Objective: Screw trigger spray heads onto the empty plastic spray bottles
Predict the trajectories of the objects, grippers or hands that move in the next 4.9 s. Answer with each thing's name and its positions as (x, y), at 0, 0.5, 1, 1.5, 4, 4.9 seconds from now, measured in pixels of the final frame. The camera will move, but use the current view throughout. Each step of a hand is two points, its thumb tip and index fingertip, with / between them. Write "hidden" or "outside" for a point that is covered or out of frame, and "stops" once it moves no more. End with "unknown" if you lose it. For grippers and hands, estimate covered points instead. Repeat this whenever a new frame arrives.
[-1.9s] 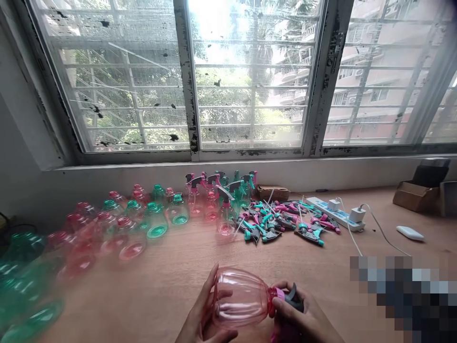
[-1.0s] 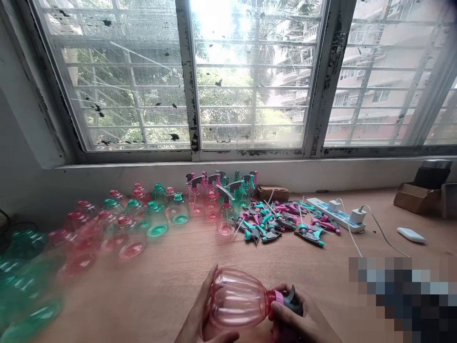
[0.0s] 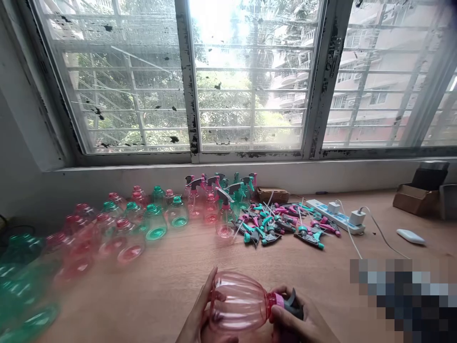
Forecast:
left hand: (228, 336)/(214, 271) (226, 331)/(217, 273) (229, 333)/(217, 272) (226, 327)/(219, 274) unknown

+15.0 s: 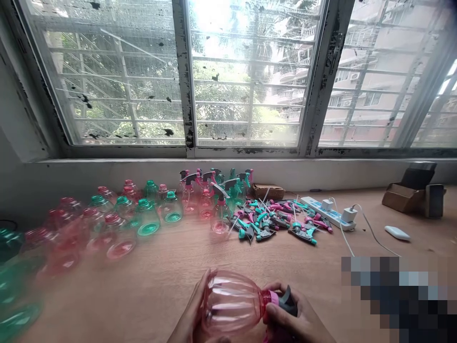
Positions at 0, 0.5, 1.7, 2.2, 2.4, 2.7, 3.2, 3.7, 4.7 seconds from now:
left hand: (220, 336)/(212, 271) (220, 331)/(211, 271) (221, 323)/(209, 268) (220, 323)/(208, 270) (220, 337)/(206, 272) (220, 324)/(207, 270) (222, 333)/(208, 270) (222, 328)/(208, 267) (220, 332)/(210, 269)
right hand: (268, 305)/(264, 298) (267, 307)/(266, 305) (267, 311)/(264, 303) stops

